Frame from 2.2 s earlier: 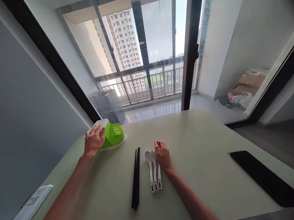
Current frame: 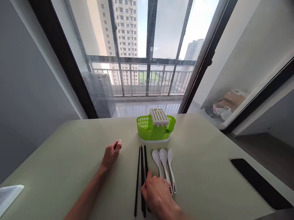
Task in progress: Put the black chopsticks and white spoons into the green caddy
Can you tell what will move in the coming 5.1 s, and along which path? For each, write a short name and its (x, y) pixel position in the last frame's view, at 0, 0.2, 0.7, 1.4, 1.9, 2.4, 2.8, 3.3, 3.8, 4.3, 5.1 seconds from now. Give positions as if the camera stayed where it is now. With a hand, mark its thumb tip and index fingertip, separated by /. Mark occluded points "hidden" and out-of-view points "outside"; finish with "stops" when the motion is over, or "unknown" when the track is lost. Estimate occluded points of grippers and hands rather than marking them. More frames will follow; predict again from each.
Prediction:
pair of black chopsticks: (146, 171) (146, 171) (146, 171) (145, 171) (149, 170) (149, 147) (154, 155) (153, 152) (154, 105) (148, 115) (149, 114)
left hand: (122, 141)/(118, 150) (122, 142)/(119, 151) (124, 143)/(121, 152) (124, 143)/(122, 151) (129, 145)/(127, 154) (149, 161)/(151, 162) (153, 166)/(155, 168) (153, 166)/(154, 165) (138, 150)/(138, 149) (138, 151)/(141, 153) (130, 145)/(134, 149)
right hand: (149, 184)/(148, 180) (149, 182)/(148, 179) (148, 179)/(148, 180) (150, 181)/(148, 178) (149, 168)/(148, 173) (149, 155)/(149, 156) (152, 158)/(153, 162) (152, 146)/(153, 153) (152, 96)/(153, 102) (147, 106)/(148, 110) (144, 178)/(148, 178)

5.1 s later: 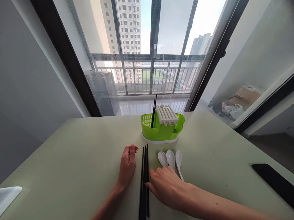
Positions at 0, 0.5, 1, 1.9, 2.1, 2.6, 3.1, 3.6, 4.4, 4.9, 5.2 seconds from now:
pair of black chopsticks: (147, 180) (150, 177) (150, 178) (209, 181) (210, 182) (205, 180) (204, 180) (204, 180) (205, 179) (181, 174) (173, 173)
left hand: (133, 146)/(138, 150) (135, 147)/(139, 151) (137, 148)/(140, 153) (153, 111)/(152, 108) (156, 108)/(152, 105) (157, 104)/(153, 102) (153, 106)/(153, 103) (148, 106)/(149, 102) (216, 163)/(215, 172) (192, 173)/(194, 169) (180, 173)/(182, 168)
right hand: (149, 184)/(154, 184) (149, 176)/(150, 173) (152, 178)/(150, 175) (206, 176)/(202, 186) (208, 182)/(204, 190) (202, 183)/(199, 191) (202, 183)/(199, 191) (202, 184)/(198, 191) (198, 190)/(200, 200) (177, 185)/(179, 193) (173, 184)/(170, 188)

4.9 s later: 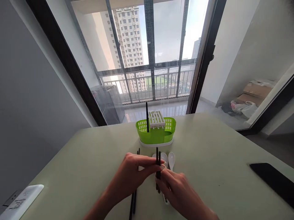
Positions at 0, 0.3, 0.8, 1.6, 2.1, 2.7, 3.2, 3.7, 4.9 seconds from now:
pair of black chopsticks: (158, 170) (155, 171) (146, 163) (142, 116) (145, 116) stops
pair of black chopsticks: (134, 193) (134, 193) (134, 193) (134, 193) (134, 193) (134, 193) (128, 173) (128, 169) (141, 153)
left hand: (162, 167)/(166, 165) (158, 169)/(161, 165) (147, 156)/(147, 156) (146, 113)/(142, 112) (147, 115)/(146, 114) (139, 160)/(134, 159) (128, 175)/(128, 179) (128, 172)/(130, 176) (144, 162)/(145, 160)
right hand: (158, 180)/(160, 187) (156, 180)/(155, 184) (158, 182)/(155, 178) (195, 184)/(192, 176) (195, 182)/(192, 176) (195, 183)/(194, 177) (194, 183)/(193, 178) (192, 184)/(191, 178) (138, 151)/(140, 156)

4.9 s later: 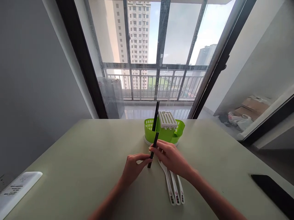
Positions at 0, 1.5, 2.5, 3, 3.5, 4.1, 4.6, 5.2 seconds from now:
pair of black chopsticks: (153, 150) (154, 117) (154, 114) stops
white spoon: (180, 183) (180, 183) (179, 174) (189, 175) (160, 114) (154, 129) (156, 127) (156, 127)
white spoon: (168, 181) (168, 181) (168, 181) (168, 181) (168, 181) (168, 181) (168, 181) (162, 172)
left hand: (152, 159)/(153, 158) (149, 156)/(151, 160) (147, 153)/(149, 157) (146, 153)/(148, 158) (146, 153)/(148, 159) (148, 155)/(150, 161) (153, 160)/(153, 162) (159, 152)/(157, 156)
right hand: (152, 148)/(152, 153) (152, 105)/(153, 105) (180, 160)/(174, 158) (186, 156)/(186, 160) (168, 110)/(165, 107) (160, 130)/(156, 130) (183, 177)/(173, 176) (197, 174)/(187, 165)

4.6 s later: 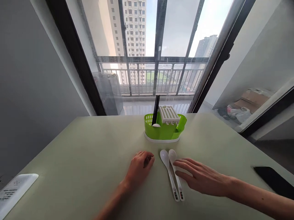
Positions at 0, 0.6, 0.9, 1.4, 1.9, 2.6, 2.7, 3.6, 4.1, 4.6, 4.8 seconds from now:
white spoon: (169, 172) (165, 169) (140, 118) (153, 112) (152, 119) stops
white spoon: (176, 172) (176, 172) (176, 172) (176, 172) (176, 172) (176, 172) (175, 169) (147, 100) (144, 116) (143, 118) (174, 110)
left hand: (153, 158)/(154, 159) (160, 149)/(158, 153) (127, 109)/(124, 108) (146, 111)/(146, 108) (148, 120)/(149, 117) (174, 153)/(173, 144) (173, 153)/(173, 150) (138, 100)/(140, 96) (143, 115)/(144, 114) (144, 119)/(145, 115) (137, 129)/(135, 123)
right hand: (185, 173)/(175, 173) (199, 169)/(189, 160) (199, 169)/(190, 161) (200, 167)/(190, 160) (200, 167)/(190, 160) (200, 167)/(190, 160) (200, 167)/(190, 160) (199, 167)/(190, 160) (200, 167)/(191, 160) (199, 167)/(190, 160) (195, 158)/(188, 147)

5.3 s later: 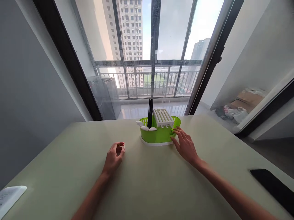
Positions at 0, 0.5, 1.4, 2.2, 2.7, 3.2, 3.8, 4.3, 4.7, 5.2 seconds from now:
green utensil caddy: (160, 129) (176, 124) (185, 121) stops
left hand: (126, 147)/(125, 145) (125, 149)/(125, 146) (127, 148)/(127, 149) (124, 147)/(123, 151) (122, 147)/(122, 153) (122, 146)/(120, 154) (126, 151)/(117, 157) stops
right hand: (172, 138)/(172, 132) (188, 132)/(188, 128) (170, 148)/(167, 149) (167, 145)/(169, 150) (167, 146)/(169, 150) (167, 145)/(169, 149) (169, 143)/(170, 146) (184, 136)/(191, 130) (190, 137)/(196, 126) (189, 136)/(195, 128)

